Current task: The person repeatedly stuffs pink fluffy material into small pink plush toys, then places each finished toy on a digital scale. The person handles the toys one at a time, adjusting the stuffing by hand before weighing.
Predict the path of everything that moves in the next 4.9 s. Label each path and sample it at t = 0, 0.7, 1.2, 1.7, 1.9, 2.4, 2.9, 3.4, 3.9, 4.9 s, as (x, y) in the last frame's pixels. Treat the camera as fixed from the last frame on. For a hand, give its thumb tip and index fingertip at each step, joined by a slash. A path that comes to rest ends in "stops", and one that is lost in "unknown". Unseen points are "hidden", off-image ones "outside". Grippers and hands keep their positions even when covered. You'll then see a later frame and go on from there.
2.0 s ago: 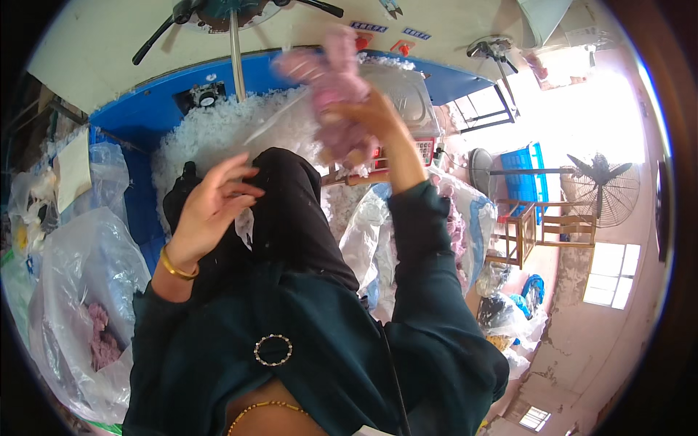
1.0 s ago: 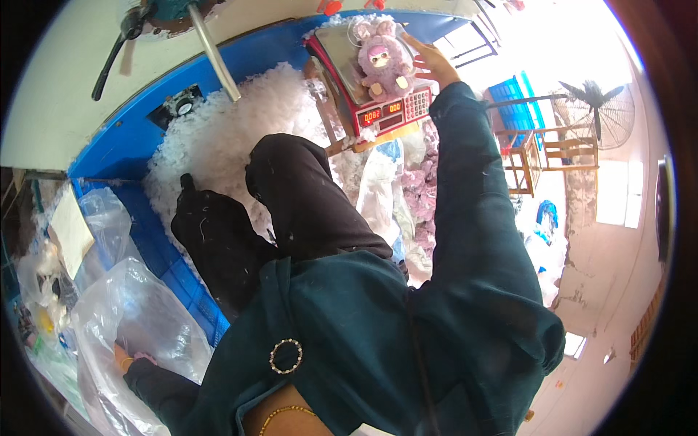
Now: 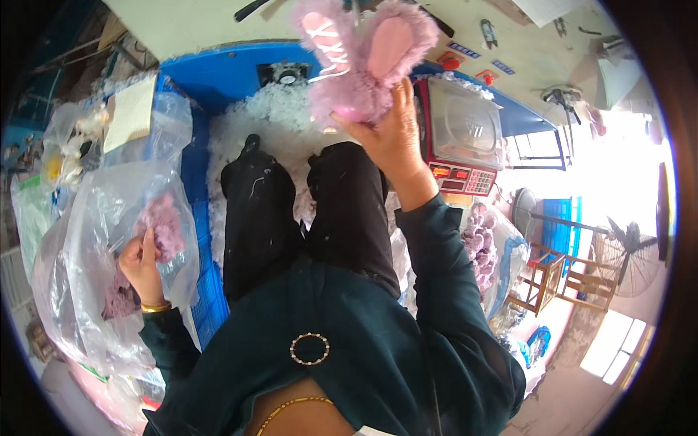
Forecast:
pink plush bunny: (161, 227) (287, 166) (279, 198) (351, 182) (349, 193) (340, 177) (359, 100) (347, 76) (373, 95) (364, 90)
left hand: (149, 232)/(153, 252) (261, 188)/(229, 202) (253, 184)/(254, 178) (332, 199)/(327, 152) (337, 202)/(333, 177) (329, 180)/(337, 164) (348, 92)/(352, 66) (344, 46)/(349, 55) (347, 107)/(341, 80) (359, 124)/(340, 99)
right hand: (339, 119)/(377, 71) (361, 195)/(352, 172) (337, 200)/(316, 194) (344, 193)/(339, 172) (363, 181)/(341, 173) (359, 202)/(355, 152) (373, 102)/(379, 82) (366, 19)/(382, 27) (384, 80)/(380, 71) (375, 47)/(380, 40)

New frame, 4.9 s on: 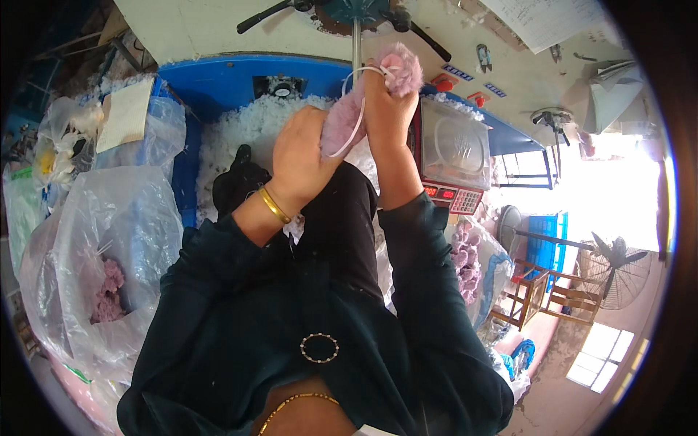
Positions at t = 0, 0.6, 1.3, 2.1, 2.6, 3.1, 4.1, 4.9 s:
pink plush bunny: (356, 111) (323, 150) (338, 86) (329, 111) (337, 110) (347, 76) (365, 103) (355, 107)
left hand: (349, 144)/(331, 119) (327, 124)/(343, 126) (349, 150)/(335, 122) (360, 143)/(340, 137) (336, 120)/(344, 107) (353, 129)/(353, 104) (358, 93)/(365, 89) (357, 127)/(344, 92)
right hand: (369, 68)/(374, 61) (333, 166)/(345, 165) (348, 86)/(365, 94) (345, 79)/(358, 87) (352, 97)/(369, 105) (359, 92)/(368, 102) (371, 102)/(374, 71) (342, 133)/(367, 87)

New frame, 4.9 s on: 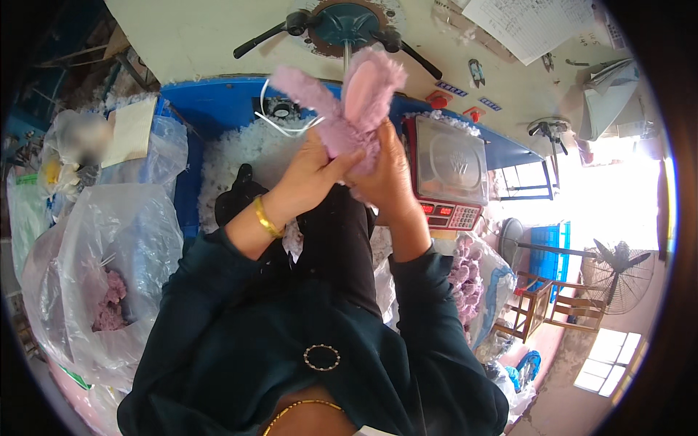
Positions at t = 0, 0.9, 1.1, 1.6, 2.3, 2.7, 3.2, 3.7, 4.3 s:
pink plush bunny: (349, 129) (346, 113) (342, 134) (449, 168) (453, 170) (428, 162) hidden hidden hidden
pink plush bunny: hidden hidden hidden hidden hidden (120, 234) (245, 216) (281, 213) (321, 224)
left hand: (349, 149)/(338, 114) (351, 115)/(330, 107) (343, 149)/(326, 121) (183, 235)/(189, 239) (118, 260)/(117, 265) (129, 247)/(120, 245) (216, 200)/(216, 187) (264, 187)/(274, 181) (313, 207)/(315, 196)
right hand: (336, 154)/(360, 109) (329, 112)/(352, 84) (319, 145)/(352, 106) (450, 160)/(462, 158) (501, 188)/(496, 191) (431, 180)/(442, 159) (357, 239)/(350, 221) (301, 214)/(292, 190) (338, 213)/(323, 199)

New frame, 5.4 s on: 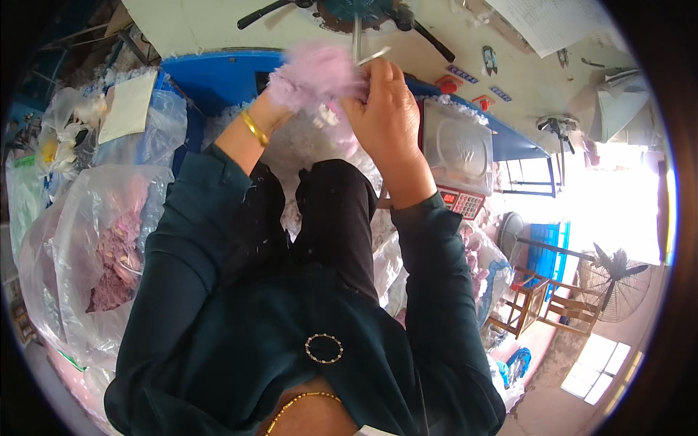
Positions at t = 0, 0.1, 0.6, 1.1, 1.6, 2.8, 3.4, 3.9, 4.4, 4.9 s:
pink plush bunny: (325, 89) (342, 99) (354, 125) (366, 74) (345, 124) (339, 103) (343, 95) (332, 103) (340, 111) (352, 84)
left hand: (334, 78)/(348, 62) (331, 71)/(347, 66) (332, 123)/(340, 100) (358, 115)/(343, 80) (321, 115)/(328, 99) (353, 151)/(340, 140) (358, 117)/(356, 117) (345, 128)/(329, 122) (317, 106)/(344, 103) (359, 135)/(359, 112)
right hand: (350, 84)/(366, 74) (359, 56)/(375, 51) (372, 88)/(374, 86) (379, 26)/(377, 34) (378, 96)/(361, 90) (349, 95)/(364, 105) (348, 53)/(360, 61) (344, 66)/(356, 73) (353, 94)/(368, 105) (361, 94)/(363, 97)

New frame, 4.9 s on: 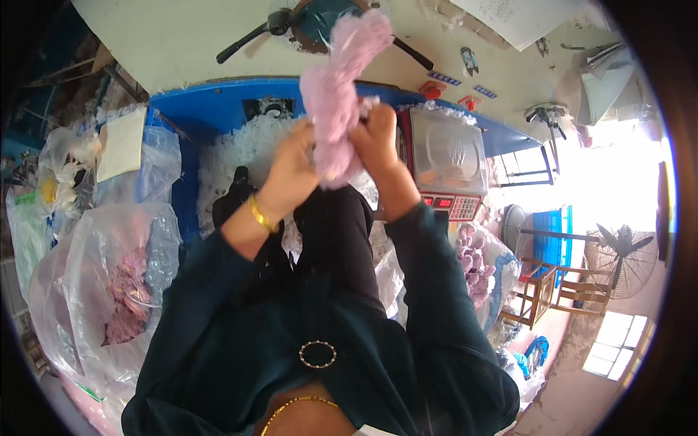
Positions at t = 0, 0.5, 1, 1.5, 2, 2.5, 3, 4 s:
pink plush bunny: (334, 107) (317, 93) (342, 126) (313, 120) (314, 121) (334, 126) (318, 124) (446, 152)
left hand: (346, 157)/(344, 133) (334, 127)/(337, 104) (325, 117)/(342, 119) (320, 137)/(321, 118) (325, 152)/(309, 114) (340, 155)/(321, 120) (329, 161)/(308, 118) (128, 229)/(123, 230)
right hand: (344, 115)/(346, 118) (334, 95)/(343, 107) (359, 120)/(372, 128) (317, 162)/(333, 110) (310, 152)/(334, 104) (314, 144)/(346, 93) (304, 146)/(347, 102) (495, 176)/(492, 182)

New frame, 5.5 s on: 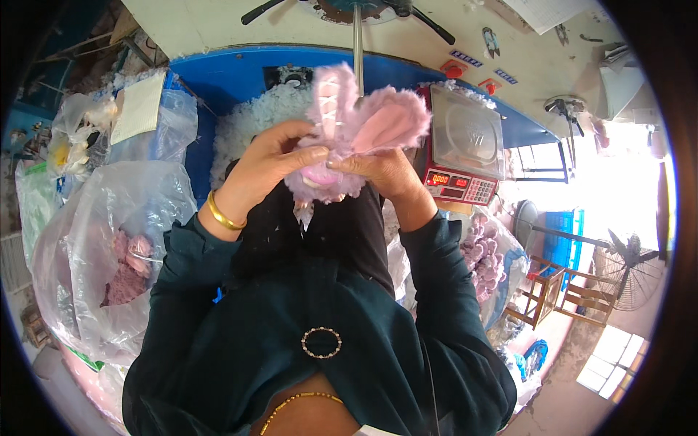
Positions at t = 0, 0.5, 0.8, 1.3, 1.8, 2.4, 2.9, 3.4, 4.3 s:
pink plush bunny: (336, 153) (355, 135) (334, 81) (348, 87) (376, 71) (362, 88) (328, 121) (349, 57) (340, 90)
left hand: (317, 153)/(321, 137) (332, 130)/(334, 121) (337, 73)/(338, 64) (333, 66)/(346, 68) (354, 108)/(348, 88) (344, 119)/(331, 98) (345, 109)/(361, 115) (367, 101)/(342, 90) (372, 128)/(368, 128)
right hand: (336, 159)/(335, 139) (364, 155)/(367, 127) (360, 94)/(371, 84) (367, 33)/(375, 35) (374, 47)/(370, 46) (360, 63)/(362, 58) (333, 157)/(340, 149) (352, 38)/(367, 42) (347, 60)/(360, 68)

